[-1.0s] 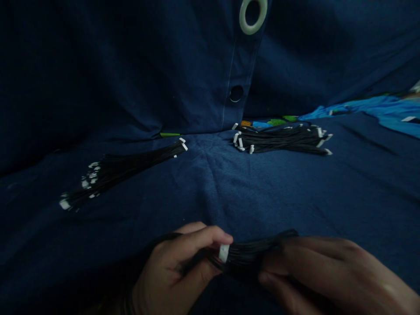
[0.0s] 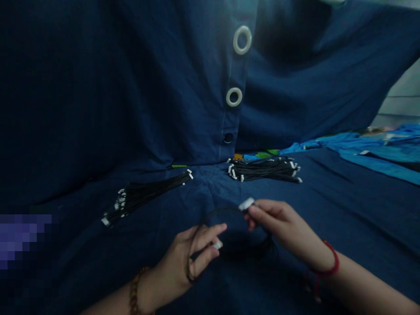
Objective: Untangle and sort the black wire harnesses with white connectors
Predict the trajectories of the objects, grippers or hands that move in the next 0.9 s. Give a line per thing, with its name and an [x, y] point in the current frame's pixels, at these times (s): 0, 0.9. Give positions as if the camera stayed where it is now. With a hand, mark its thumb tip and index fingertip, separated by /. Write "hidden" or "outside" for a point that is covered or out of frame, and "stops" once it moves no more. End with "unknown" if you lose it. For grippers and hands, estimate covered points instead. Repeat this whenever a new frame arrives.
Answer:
black wire harness with white connectors: [220, 213] [267, 259]
left hand: [214, 249]/[226, 229] [301, 310]/[286, 311]
right hand: [253, 210]/[250, 223] [223, 199]/[217, 196]

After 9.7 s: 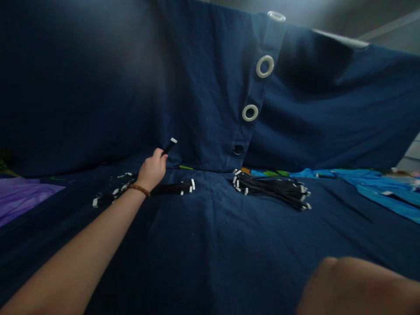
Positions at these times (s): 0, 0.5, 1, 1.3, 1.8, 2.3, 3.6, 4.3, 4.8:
black wire harness with white connectors: [164, 152] [187, 171] [207, 233] [203, 233] [205, 229] [207, 226] [217, 230] [219, 218] [219, 224]
left hand: [168, 156]/[166, 154] [181, 111]/[189, 112] [184, 192]/[187, 191] [184, 192]/[187, 190] [182, 194]/[184, 191] [181, 192]/[185, 189] [199, 209]/[201, 209] [206, 228]/[204, 227] [205, 220]/[208, 217]

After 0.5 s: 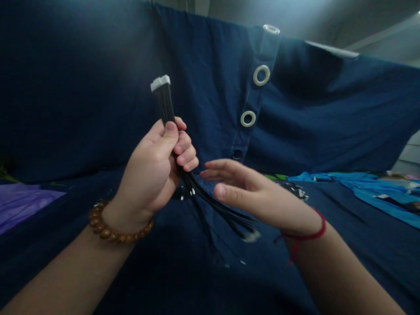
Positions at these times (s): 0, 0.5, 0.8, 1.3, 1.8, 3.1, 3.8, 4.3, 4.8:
black wire harness with white connectors: [189, 182] [207, 239] [203, 240] [205, 236] [207, 233] [217, 236] [219, 224] [219, 230] [220, 238]
left hand: [183, 127]/[191, 129] [184, 199]/[187, 198] [184, 199]/[187, 197] [182, 201]/[185, 198] [181, 199]/[185, 196] [199, 216]/[201, 215] [206, 235]/[204, 234] [205, 227]/[208, 224] [199, 223]/[202, 222]
right hand: [208, 192]/[203, 170] [236, 276]/[224, 283] [241, 245]/[234, 252] [242, 263]/[246, 269] [247, 235]/[248, 242] [257, 300]/[266, 303] [286, 209]/[286, 222] [292, 211]/[291, 225] [298, 234]/[287, 251]

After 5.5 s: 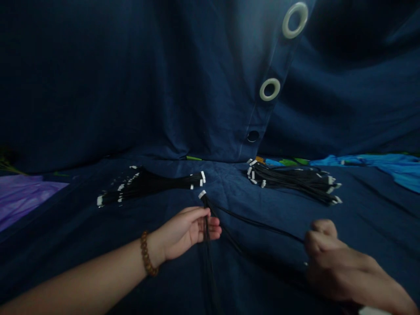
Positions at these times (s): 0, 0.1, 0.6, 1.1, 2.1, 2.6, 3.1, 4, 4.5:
black wire harness with white connectors: [240, 245] [240, 243] [234, 224] [282, 84] [295, 189] [300, 157] [280, 183] [260, 185] [223, 185]
left hand: [212, 211]/[213, 216] [211, 211]/[215, 211] [219, 205]/[223, 188] unknown

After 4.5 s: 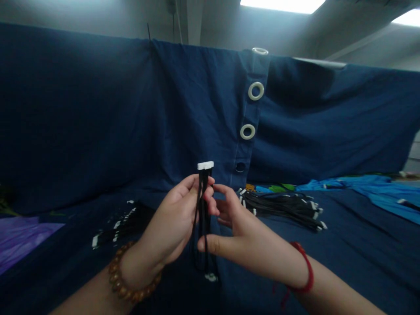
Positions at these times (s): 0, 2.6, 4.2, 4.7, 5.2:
black wire harness with white connectors: [204, 223] [236, 301] [228, 281] [249, 299] [226, 307]
left hand: [208, 183]/[216, 182] [211, 248]/[217, 245] [214, 251]/[227, 262] unknown
right hand: [200, 245]/[209, 186] [302, 261]/[288, 253] [228, 232]/[230, 238] [239, 229]/[246, 240] [224, 249]/[223, 256]

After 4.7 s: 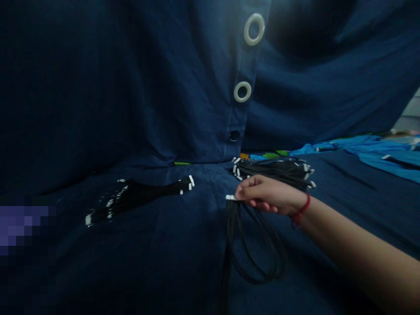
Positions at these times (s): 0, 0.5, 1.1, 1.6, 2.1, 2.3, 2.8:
black wire harness with white connectors: [241, 254] [220, 262] [225, 254] [216, 246] [216, 249] [218, 253] [212, 252]
right hand: [232, 195]/[239, 204] [217, 215]/[217, 220] [217, 219]/[220, 225] [214, 215]/[215, 221] [215, 213]/[218, 224] [214, 220]/[218, 229] [212, 228]/[212, 235]

